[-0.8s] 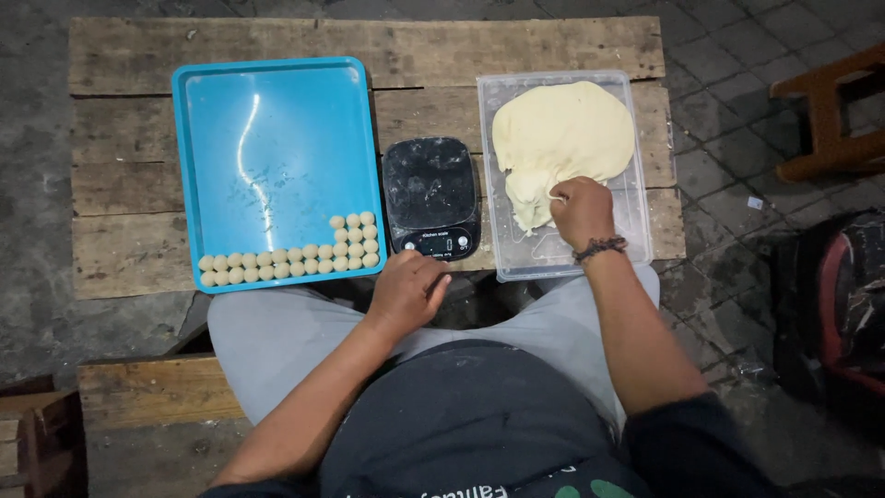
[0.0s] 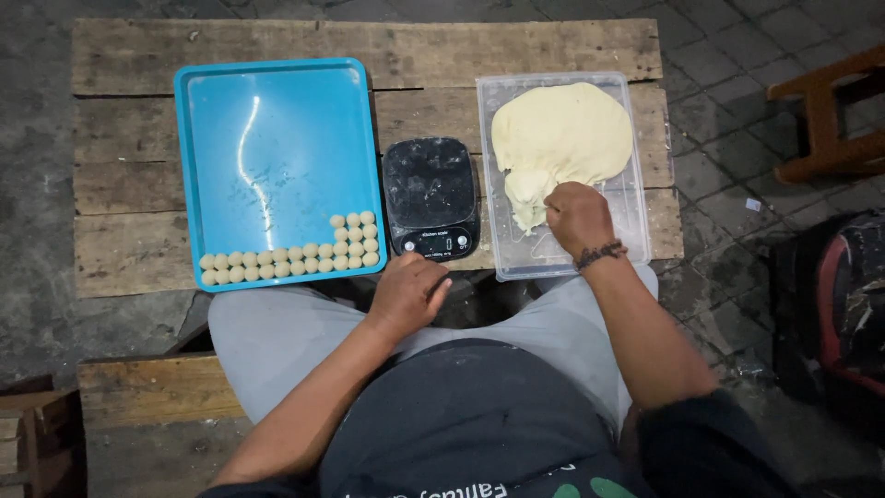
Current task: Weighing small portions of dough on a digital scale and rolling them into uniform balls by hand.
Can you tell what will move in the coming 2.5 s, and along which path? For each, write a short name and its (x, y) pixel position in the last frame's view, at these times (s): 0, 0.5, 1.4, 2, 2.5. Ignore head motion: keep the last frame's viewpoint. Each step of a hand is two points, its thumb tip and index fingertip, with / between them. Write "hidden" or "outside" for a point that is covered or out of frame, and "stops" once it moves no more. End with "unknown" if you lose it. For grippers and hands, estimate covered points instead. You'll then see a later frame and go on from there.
small piece of pale dough: hidden hidden (559, 206) (528, 183) (431, 191)
right hand: (547, 210)/(549, 205) (548, 200)/(560, 202) (555, 207)/(556, 196) (527, 191)/(527, 171) (437, 192)/(436, 178)

